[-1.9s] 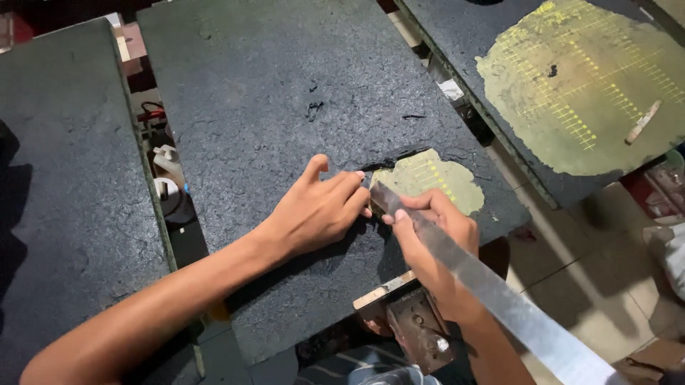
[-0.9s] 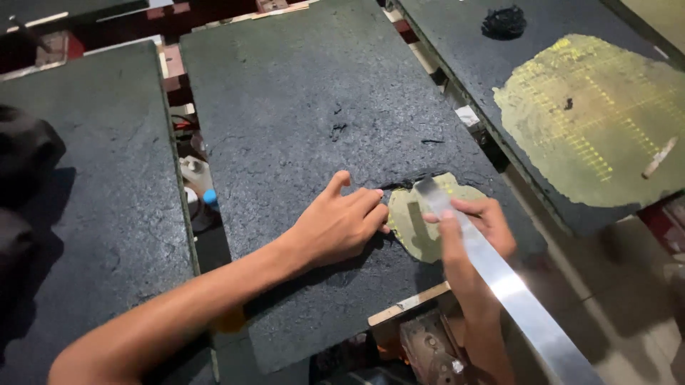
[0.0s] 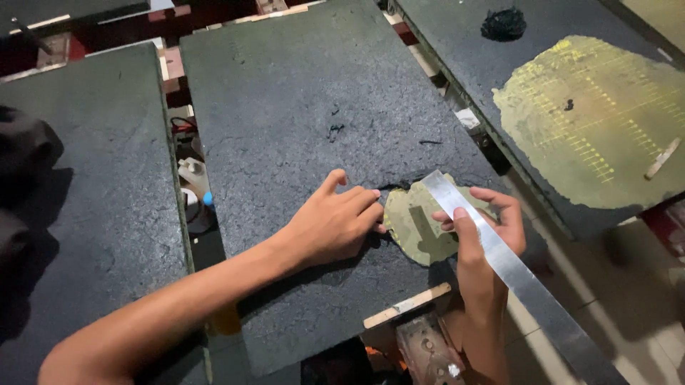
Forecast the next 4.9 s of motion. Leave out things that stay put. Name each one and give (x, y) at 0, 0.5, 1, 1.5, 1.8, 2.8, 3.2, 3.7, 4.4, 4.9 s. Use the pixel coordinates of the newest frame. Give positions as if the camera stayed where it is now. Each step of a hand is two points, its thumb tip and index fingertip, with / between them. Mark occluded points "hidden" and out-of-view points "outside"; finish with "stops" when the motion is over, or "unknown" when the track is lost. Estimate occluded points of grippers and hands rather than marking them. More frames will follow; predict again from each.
long steel ruler: (516, 278) (514, 289) (525, 295) (524, 291) (523, 286) (582, 277) (598, 201) (543, 137) (546, 148) (556, 148)
left hand: (387, 219)/(371, 216) (386, 222)/(380, 222) (391, 248)/(398, 223) (387, 236)/(395, 218) (386, 234)/(382, 225) (402, 189)/(388, 170) (405, 175)/(394, 171) (400, 171)/(393, 166) (401, 169)/(395, 163) (405, 165)/(396, 161)
right hand: (458, 208)/(471, 195) (441, 217)/(441, 204) (441, 217)/(441, 202) (444, 216)/(448, 202) (446, 213)/(450, 199) (482, 219)/(480, 219) (461, 200)/(457, 194) (434, 176)/(435, 169) (447, 177)/(444, 163) (439, 179)/(436, 168)

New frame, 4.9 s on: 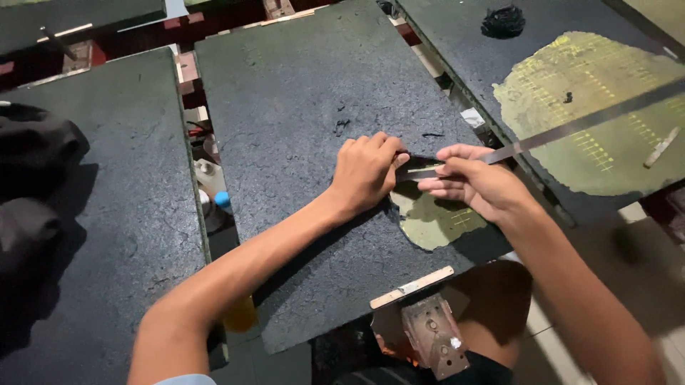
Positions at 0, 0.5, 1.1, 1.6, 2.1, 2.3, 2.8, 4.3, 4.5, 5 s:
long steel ruler: (551, 135) (557, 157) (547, 264) (495, 282) (534, 252) (552, 250) (552, 228) (536, 254) (546, 261) (562, 258)
left hand: (406, 155)/(398, 152) (404, 155)/(397, 153) (398, 145)/(402, 144) (425, 180)/(404, 155) (454, 177)/(440, 135) (433, 173)/(428, 157) (434, 151)/(423, 146) (432, 145)/(422, 142) (433, 142)/(421, 141) (433, 145)/(426, 144)
right hand: (439, 169)/(436, 159) (432, 174)/(434, 174) (465, 205)/(472, 187) (480, 218)/(436, 197) (506, 180)/(503, 147) (528, 171)/(506, 142) (438, 190)/(448, 179) (436, 173)/(446, 176) (453, 176)/(463, 181) (452, 170)/(457, 177)

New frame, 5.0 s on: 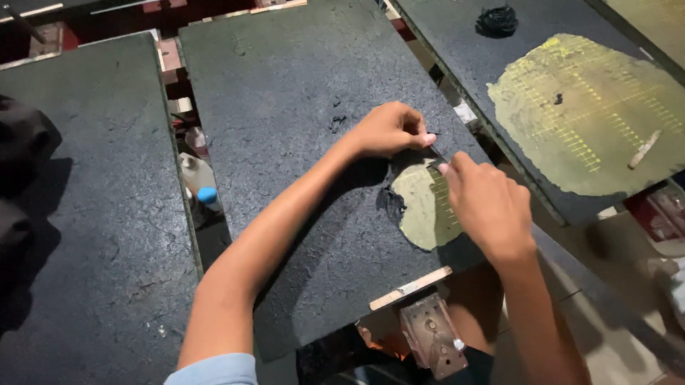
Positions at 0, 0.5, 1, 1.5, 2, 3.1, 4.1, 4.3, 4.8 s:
long steel ruler: (559, 257) (524, 275) (503, 284) (506, 275) (502, 270) (506, 265) (549, 292) (571, 301) (528, 261)
left hand: (431, 144)/(423, 142) (418, 189)/(384, 154) (397, 166)/(383, 162) (393, 165)/(383, 162) (393, 163)/(384, 160) (390, 162)/(386, 156) (407, 138)/(398, 126) (375, 216)/(417, 187) (387, 200)/(377, 196)
right hand: (451, 170)/(455, 176) (431, 178)/(444, 178) (418, 180)/(432, 181) (413, 180)/(425, 177) (407, 192)/(413, 181) (405, 206)/(411, 196) (447, 237)/(448, 220) (473, 238)/(473, 224) (414, 206)/(417, 191)

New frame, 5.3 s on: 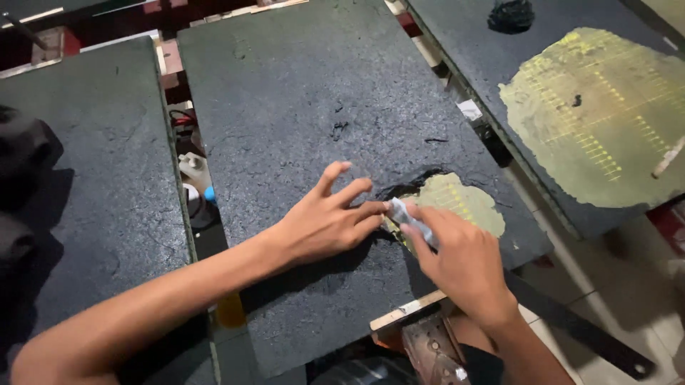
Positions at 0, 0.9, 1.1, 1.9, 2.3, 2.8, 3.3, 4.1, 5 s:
long steel ruler: (516, 287) (551, 246) (523, 247) (550, 259) (530, 160) (522, 158) (506, 180) (560, 205) (548, 198)
left hand: (379, 213)/(371, 219) (375, 202)/(362, 215) (375, 202)/(366, 211) (376, 214)/(379, 216) (392, 236)/(383, 224) (392, 228)/(376, 223) (393, 224)/(376, 220) (413, 271)/(424, 252) (421, 257)/(410, 247)
right hand: (407, 231)/(410, 216) (440, 240)/(432, 218) (409, 227)/(408, 210) (436, 257)/(430, 241) (418, 246)/(422, 238) (412, 214)/(431, 228) (408, 220)/(425, 229) (471, 175)/(485, 202) (446, 194)/(464, 207)

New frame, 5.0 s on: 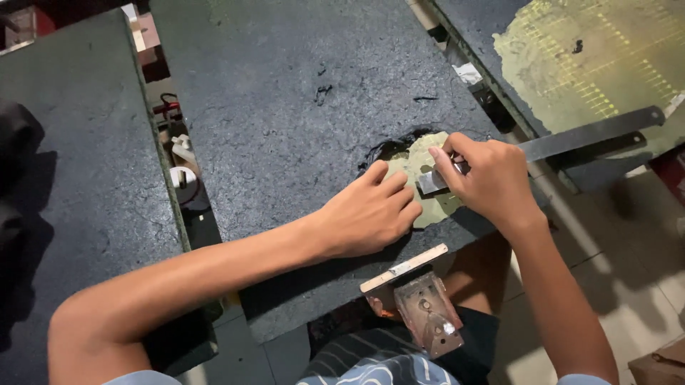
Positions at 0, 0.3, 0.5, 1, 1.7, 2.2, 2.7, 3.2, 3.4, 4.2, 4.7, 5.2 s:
long steel ruler: (541, 149) (551, 156) (542, 186) (540, 193) (540, 152) (569, 171) (571, 186) (550, 182) (549, 171) (525, 161) (547, 181) (547, 187)
left hand: (410, 218)/(399, 209) (412, 218)/(395, 210) (414, 216)/(395, 210) (414, 213)/(395, 210) (415, 213)/(397, 208) (421, 252)/(432, 209) (407, 231)/(400, 233) (418, 222)/(403, 226) (420, 222)/(403, 223) (405, 215)/(403, 218) (373, 225)/(405, 222) (371, 204)/(388, 205)
right hand: (434, 152)/(454, 165) (428, 164)/(444, 160) (411, 181)/(417, 165) (432, 194)/(436, 187) (428, 192)/(439, 189) (479, 160)/(498, 154) (475, 158)/(492, 148) (455, 176)/(462, 160) (421, 185)/(414, 169) (427, 182)/(427, 174) (446, 175)/(449, 175) (456, 171)/(459, 166)

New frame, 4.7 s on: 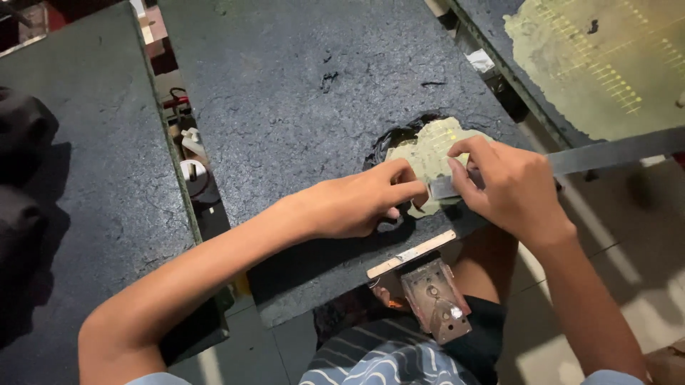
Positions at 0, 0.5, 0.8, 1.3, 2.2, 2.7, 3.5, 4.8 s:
long steel ruler: (562, 163) (562, 169) (562, 167) (565, 171) (566, 172) (567, 172) (569, 174) (568, 177)
left hand: (382, 210)/(414, 206) (380, 190)/(397, 190) (390, 174)/(387, 178) (323, 56)/(326, 17) (349, 47)/(350, 33) (345, 74)/(345, 47) (350, 123)/(360, 66) (420, 160)/(359, 156)
right hand: (456, 159)/(459, 159) (466, 155)/(469, 149) stops

